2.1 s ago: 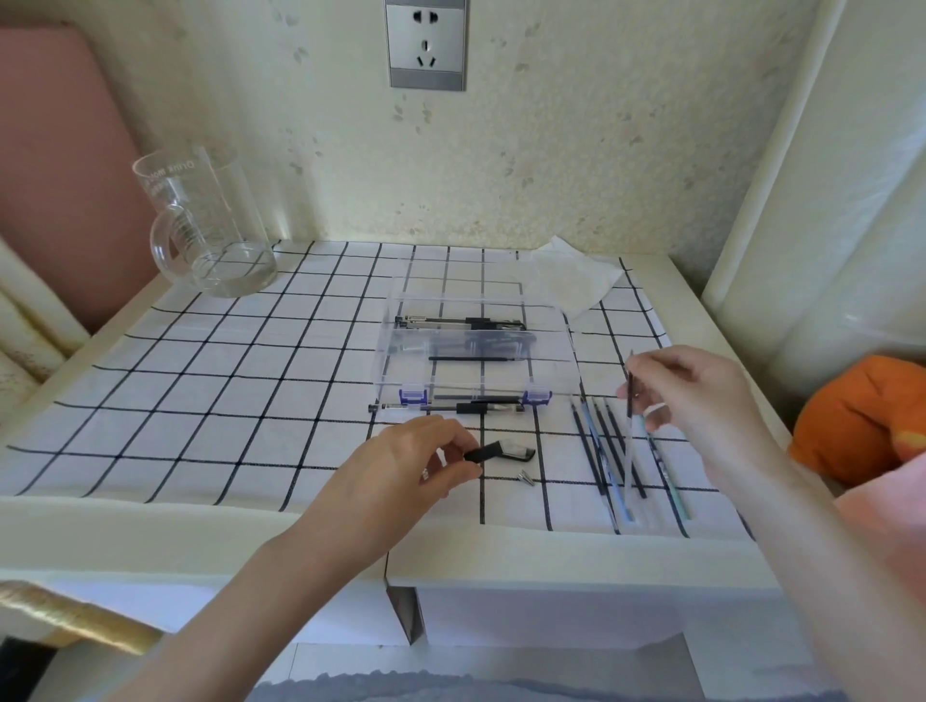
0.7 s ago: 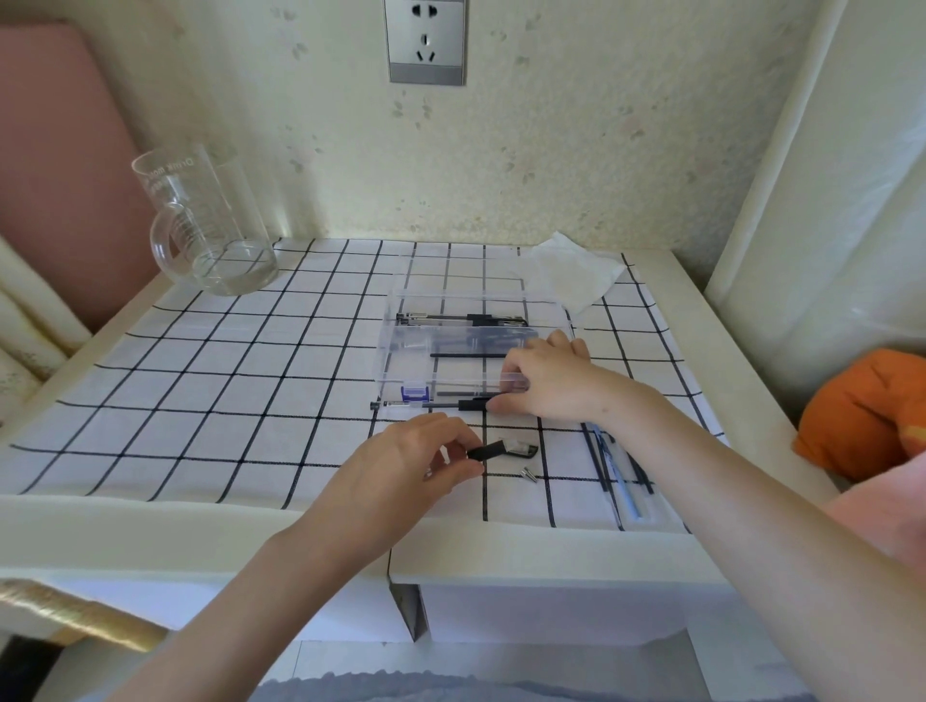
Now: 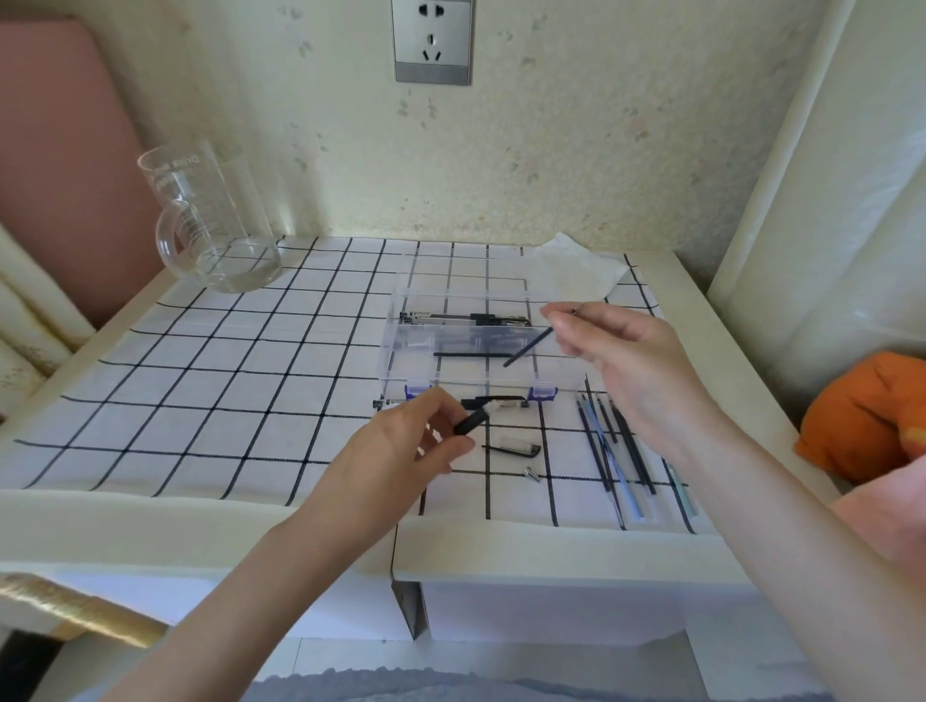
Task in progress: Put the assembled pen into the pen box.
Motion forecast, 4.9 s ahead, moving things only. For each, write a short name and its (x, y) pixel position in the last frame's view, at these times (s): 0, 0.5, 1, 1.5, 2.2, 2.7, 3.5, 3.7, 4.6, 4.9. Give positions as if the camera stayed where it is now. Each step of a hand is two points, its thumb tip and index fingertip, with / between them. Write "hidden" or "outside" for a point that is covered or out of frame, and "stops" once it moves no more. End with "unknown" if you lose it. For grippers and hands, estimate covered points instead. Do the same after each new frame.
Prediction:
clear gel pen with black grip: (466, 424) (469, 426) (468, 423) (473, 425) (464, 424) (469, 431) (467, 436) (474, 428) (475, 433) (487, 432)
black ink refill: (530, 346) (572, 373) (580, 363) (516, 402) hidden hidden hidden hidden hidden hidden
silver pen tip cone: (532, 473) (532, 473) (532, 473) (532, 473) (531, 442) (530, 416) (508, 427) (512, 425) (516, 426) (526, 425)
left hand: (473, 437)/(468, 434) (476, 439)/(471, 432) (476, 440)/(469, 431) (479, 438)/(477, 429) (476, 438)/(469, 428) (481, 444)/(477, 434) (496, 440)/(480, 453) (481, 431)/(484, 432) (483, 445)/(478, 437) (484, 418)/(479, 448)
right hand: (558, 322)/(544, 312) (622, 331)/(594, 345) (634, 326)/(609, 338) (537, 388)/(520, 394) (520, 444)/(521, 439) (517, 429)/(517, 413) (507, 426)/(505, 424) (509, 418)/(508, 423) (512, 406)/(513, 431) (524, 397)/(523, 441)

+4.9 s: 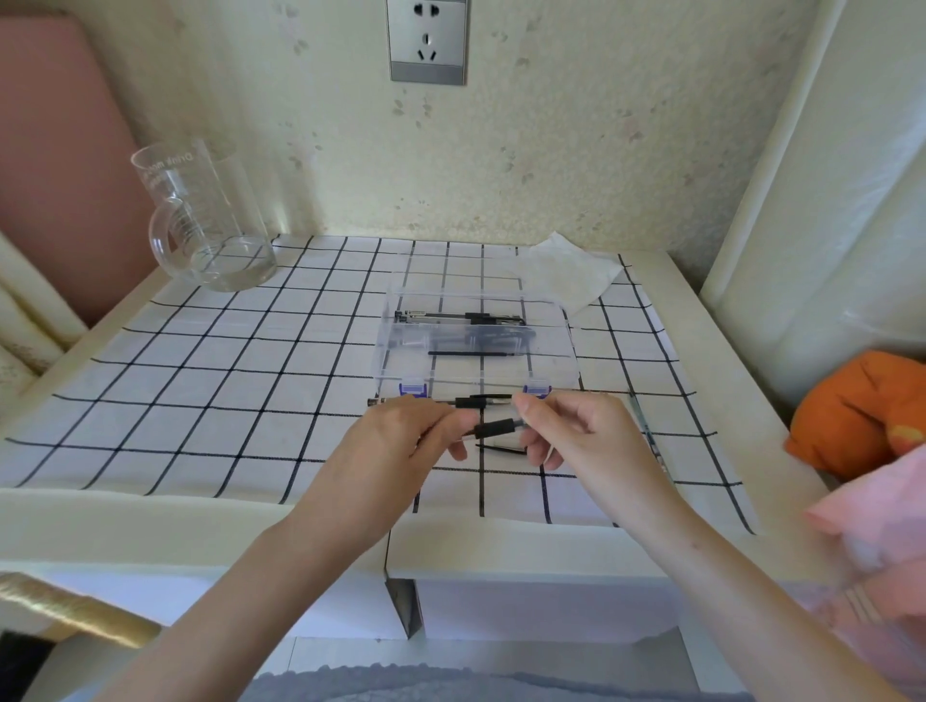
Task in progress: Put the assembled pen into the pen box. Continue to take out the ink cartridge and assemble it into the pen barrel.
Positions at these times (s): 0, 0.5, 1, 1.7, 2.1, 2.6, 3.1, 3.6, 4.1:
clear gel pen with black grip: (480, 430) (453, 407) (451, 408) (469, 428) (468, 442) (466, 435) (472, 297) (465, 317) (465, 317)
silver pen tip cone: (519, 423) (498, 400) (496, 401) hidden hidden hidden hidden hidden hidden
clear pen cap with black clip: (503, 447) (503, 447) (536, 400) (503, 423) (496, 437) (493, 432) (508, 301) (508, 319) hidden
left hand: (478, 416)/(473, 446) (451, 413)/(454, 411) (448, 416)/(451, 411) (461, 436)/(472, 438) (460, 443)/(474, 449) (462, 439)/(470, 443) (469, 304)/(475, 292) (469, 301)/(482, 296) (442, 443)/(453, 397)
right hand: (517, 395)/(517, 439) (519, 399)/(521, 418) (545, 394)/(528, 398) (516, 416)/(504, 416) (511, 430)/(500, 429) (510, 423)/(495, 423) (519, 404)/(502, 419) (540, 393)/(521, 407) (537, 415)/(519, 419)

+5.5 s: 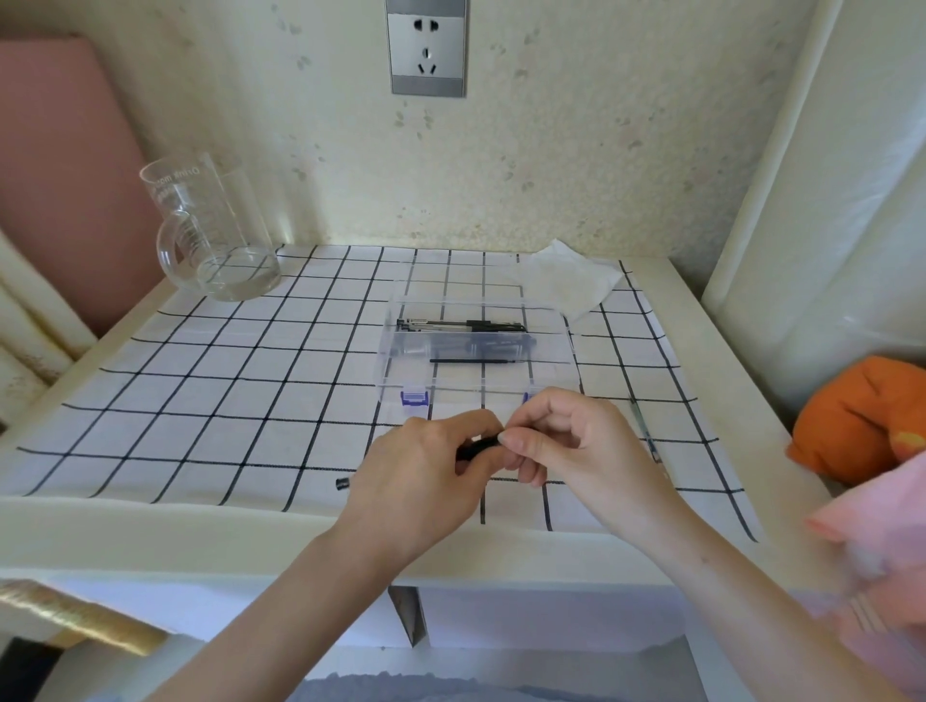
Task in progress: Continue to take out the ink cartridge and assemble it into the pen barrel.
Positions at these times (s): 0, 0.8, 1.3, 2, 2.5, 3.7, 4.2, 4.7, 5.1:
clear gel pen with black grip: (466, 450) (446, 435) (460, 435) (472, 432) (465, 429) (475, 429) (473, 440) (470, 433) (468, 433)
clear pen cap with black clip: (501, 437) (494, 462) stops
silver pen tip cone: hidden (490, 426) (499, 436) (509, 426) (520, 418) (510, 472) stops
used ink refill: hidden hidden hidden hidden hidden (512, 404) (619, 425) (621, 461) (621, 461)
black ink refill: (470, 360) (470, 360) (470, 360) (470, 360) (470, 360) (470, 360) (470, 360) (470, 360) (461, 388)
left hand: (515, 443)/(498, 456) (473, 438)/(462, 438) (495, 441)/(499, 423) (481, 434)/(478, 427) (484, 433)/(487, 423) (485, 434)/(487, 434) (485, 444)/(485, 443) (480, 440)/(480, 440) (479, 439)/(476, 438)
right hand: (500, 435)/(504, 439) (492, 453)/(490, 433) (499, 436)/(492, 435) (509, 435)/(508, 422) (517, 427)/(516, 411) (538, 384)/(523, 385) (609, 377)/(607, 383) (497, 344)/(490, 342) (464, 360)/(494, 386)

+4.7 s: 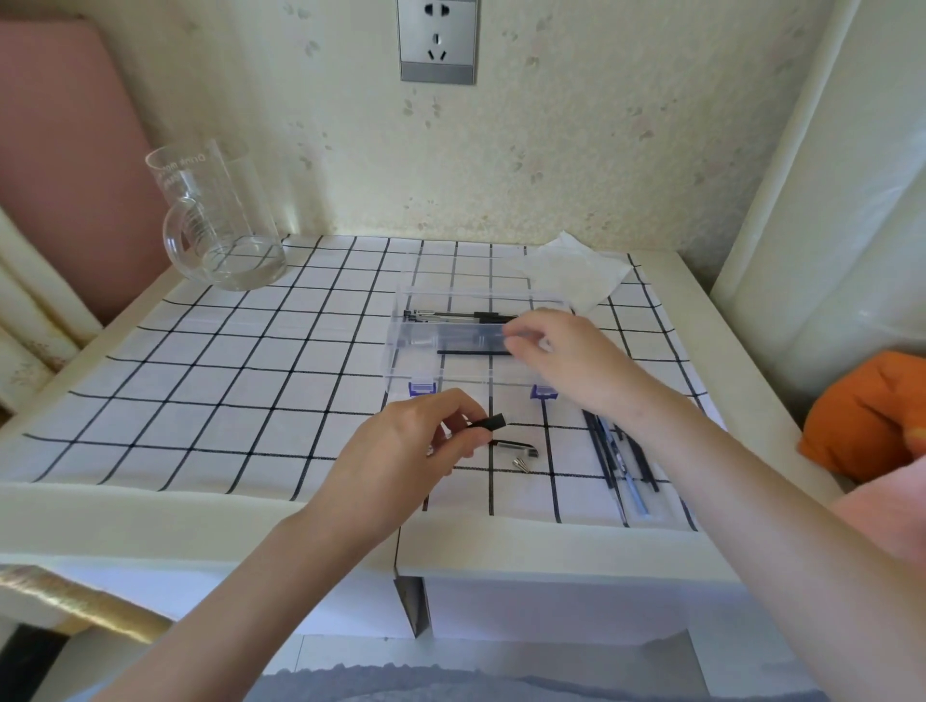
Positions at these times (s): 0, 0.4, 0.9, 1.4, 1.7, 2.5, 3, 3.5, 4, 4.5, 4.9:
clear gel pen with black grip: (480, 424) (479, 423) (476, 421) (467, 405) (470, 410) (470, 413) (467, 415) (465, 416) (466, 420) (485, 424) (487, 422)
silver pen tip cone: (521, 463) (521, 463) (521, 463) (521, 463) (521, 463) (521, 463) (521, 463) (527, 434) (534, 402) (511, 420) (507, 421)
black ink refill: (475, 352) (469, 379) (469, 373) (524, 343) (563, 370) (567, 369) hidden hidden hidden hidden hidden
left hand: (490, 431)/(490, 431) (488, 430)/(486, 429) (486, 429)/(486, 429) (473, 410)/(471, 411) (480, 420)/(472, 415) (481, 422)/(476, 416) (484, 424)/(476, 415) (482, 424)/(475, 415) (486, 430)/(479, 421) (480, 422)/(487, 432) (481, 420)/(491, 434)
right hand: (507, 336)/(499, 334) (472, 351)/(502, 378) (479, 385)/(478, 373) (572, 315)/(550, 318) (613, 330)/(584, 352) (614, 332)/(586, 351) (511, 446)/(514, 440) (507, 455)/(512, 451) (529, 414)/(524, 397) (515, 426)/(509, 412) (509, 420)/(504, 416)

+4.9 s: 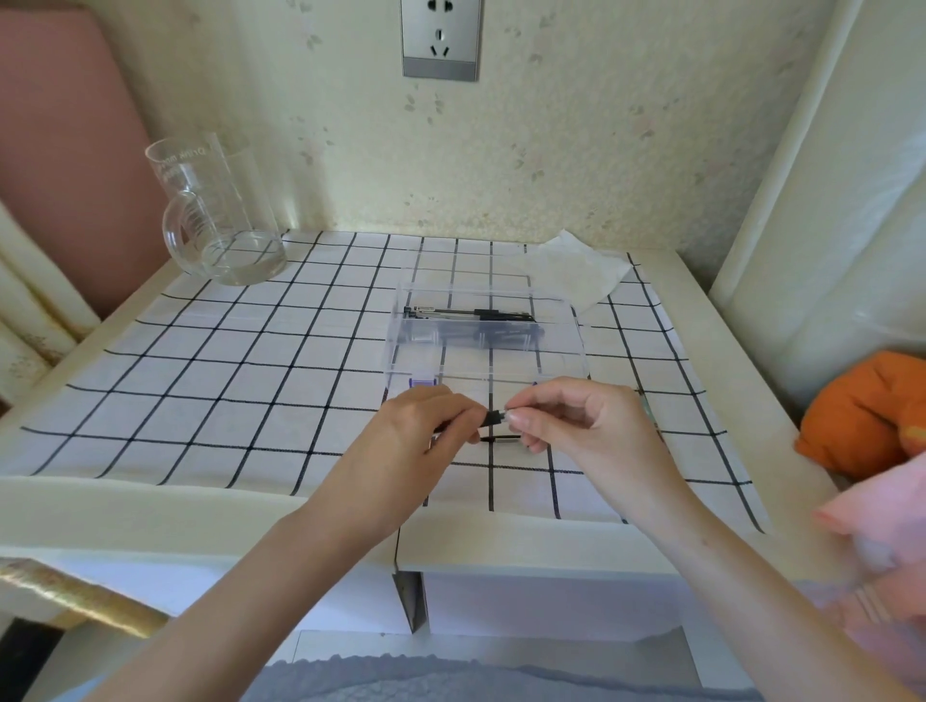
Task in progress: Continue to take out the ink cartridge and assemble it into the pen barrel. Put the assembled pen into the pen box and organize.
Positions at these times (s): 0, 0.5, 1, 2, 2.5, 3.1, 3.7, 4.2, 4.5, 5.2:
clear gel pen with black grip: (488, 418) (479, 422) (469, 417) (465, 406) (473, 417) (477, 416) (479, 309) (488, 308) stops
clear pen cap with black clip: (505, 440) (505, 440) (505, 440) (538, 404) (510, 414) (512, 412) (518, 309) stops
bunch of ink refills: (623, 459) (623, 459) (623, 459) (623, 459) (623, 459) (623, 459) (623, 459) (623, 459) (623, 459) (625, 429)
left hand: (482, 417)/(491, 430) (487, 428)/(492, 427) (478, 420)/(480, 423) (464, 410)/(478, 405) (472, 421)/(487, 418) (474, 414)/(491, 418) (474, 320)/(484, 305) (484, 292)/(495, 288) (470, 306)/(487, 304) (496, 433)/(528, 423)
right hand: (510, 416)/(505, 412) (510, 417)/(506, 414) (523, 406)/(518, 404) (558, 383)/(538, 394) (528, 406)/(516, 412) (535, 403)/(516, 406) (579, 381)/(565, 378) (588, 381)/(569, 391) (616, 376)/(598, 388) (595, 442)/(642, 421)

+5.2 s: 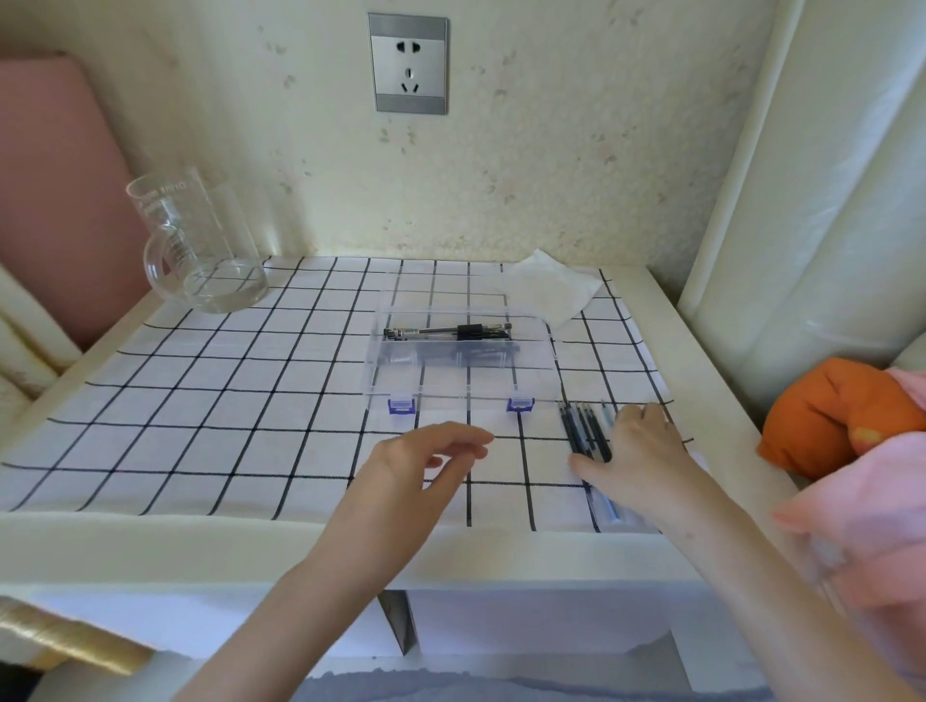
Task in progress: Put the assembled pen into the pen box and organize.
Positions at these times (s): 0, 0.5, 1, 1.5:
bunch of ink refills: (592, 441) (590, 413) (465, 421) (484, 341)
left hand: (469, 451)/(499, 439) (493, 453)/(519, 441) (484, 410)/(517, 420) (469, 344)/(462, 352)
right hand: (568, 454)/(614, 432) (604, 430)/(606, 424) (453, 450)/(445, 442) (524, 399)/(506, 398)

